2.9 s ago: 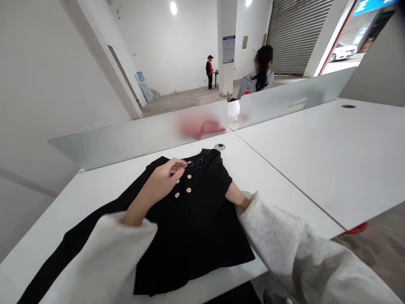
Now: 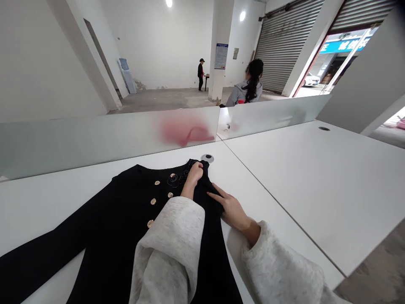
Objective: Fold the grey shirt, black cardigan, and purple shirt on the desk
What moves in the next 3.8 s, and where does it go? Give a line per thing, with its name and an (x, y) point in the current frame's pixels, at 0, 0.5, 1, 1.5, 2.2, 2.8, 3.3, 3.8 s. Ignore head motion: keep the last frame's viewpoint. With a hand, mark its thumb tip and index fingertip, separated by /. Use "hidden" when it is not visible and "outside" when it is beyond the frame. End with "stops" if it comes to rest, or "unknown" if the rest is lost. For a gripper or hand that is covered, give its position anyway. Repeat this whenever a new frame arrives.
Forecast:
black long-sleeved cardigan with gold buttons: (149, 236) (150, 237) (150, 235) (171, 249) (170, 253) stops
left hand: (202, 169)/(204, 168) (200, 168)/(206, 168) (202, 169)/(207, 168) (206, 177)/(210, 168) (162, 243)/(149, 256) (138, 269)/(122, 275) (138, 282)/(126, 276) (126, 278)/(122, 279)
right hand: (223, 207)/(206, 193) (222, 207)/(206, 196) (217, 204)/(204, 195) (219, 202)/(207, 193) (235, 195)/(224, 178) (231, 208)/(213, 193) (216, 190)/(213, 179) (204, 193)/(204, 182)

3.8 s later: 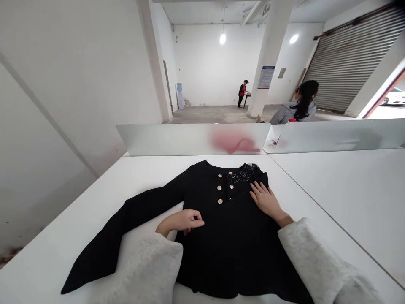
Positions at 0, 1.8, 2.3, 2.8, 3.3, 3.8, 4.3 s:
black long-sleeved cardigan with gold buttons: (227, 224) hidden (226, 220) (227, 221) (235, 222) (226, 219) (226, 222)
right hand: (251, 193)/(249, 184) (254, 192)/(251, 186) (254, 193)/(251, 186) (254, 193)/(251, 186) (254, 194)/(249, 194) (248, 203)/(256, 209) (262, 212)/(263, 215)

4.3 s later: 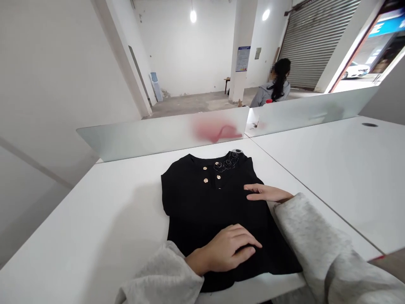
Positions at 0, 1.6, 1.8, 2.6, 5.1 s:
left hand: (255, 252)/(264, 247) (195, 196)/(198, 196) (197, 199)/(198, 189) (193, 198)/(195, 188) outside/(186, 266)
right hand: (247, 198)/(249, 199) (272, 208)/(270, 217) unknown

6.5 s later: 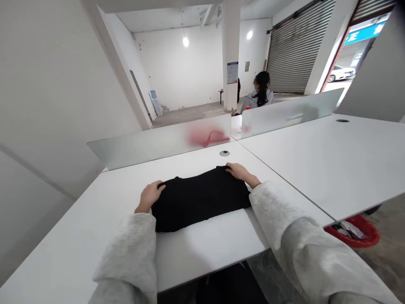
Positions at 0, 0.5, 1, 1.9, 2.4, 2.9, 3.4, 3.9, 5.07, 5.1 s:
black long-sleeved cardigan with gold buttons: (201, 198) (202, 199) (198, 189) stops
left hand: (164, 185)/(164, 186) (165, 188)/(166, 187) (207, 200)/(215, 191) (197, 180)/(201, 179) (194, 179)/(194, 175) (178, 182)/(175, 177) (178, 181)/(174, 176) (178, 182)/(175, 177) (207, 190)/(204, 181) (206, 189)/(204, 181)
right hand: (227, 169)/(226, 169) (226, 171)/(226, 170) (230, 166)/(227, 161) (192, 172)/(189, 177) (197, 178)/(196, 173) (209, 173)/(210, 166) (226, 167)/(230, 162) (225, 167)/(229, 163) (220, 168)/(222, 165) (220, 168)/(222, 165)

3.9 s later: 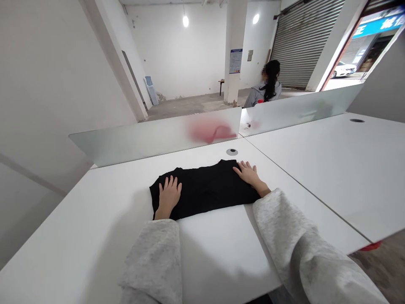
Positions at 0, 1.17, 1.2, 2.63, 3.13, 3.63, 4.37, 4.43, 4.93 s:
black long-sleeved cardigan with gold buttons: (203, 189) (202, 190) (202, 190) (193, 194) (192, 194) (187, 196) stops
left hand: (180, 184)/(177, 178) (217, 197)/(213, 185) (216, 197)/(212, 185) (186, 185)/(193, 180) unknown
right hand: (234, 168)/(237, 163) (230, 170)/(231, 166) (230, 171)/(231, 166) (171, 189)/(174, 168) (188, 197)/(185, 185) (182, 198)/(179, 191) (183, 191)/(176, 194) (180, 195)/(171, 199) (176, 217)/(167, 220)

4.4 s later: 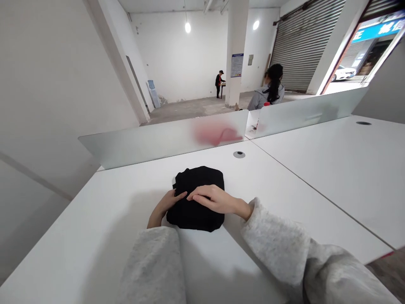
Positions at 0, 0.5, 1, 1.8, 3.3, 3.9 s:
black long-sleeved cardigan with gold buttons: (197, 198) (198, 199) (197, 196) (197, 196) (200, 198) (207, 203)
left hand: (189, 192)/(189, 194) (187, 192)/(186, 189) (215, 186)/(221, 187) (206, 185)/(206, 180) (190, 187)/(183, 187) (191, 193)/(188, 183)
right hand: (194, 198)/(185, 202) (190, 220)/(180, 223) (197, 203)/(198, 206) (219, 173)/(215, 169) (217, 171)/(221, 177) (216, 171)/(216, 174)

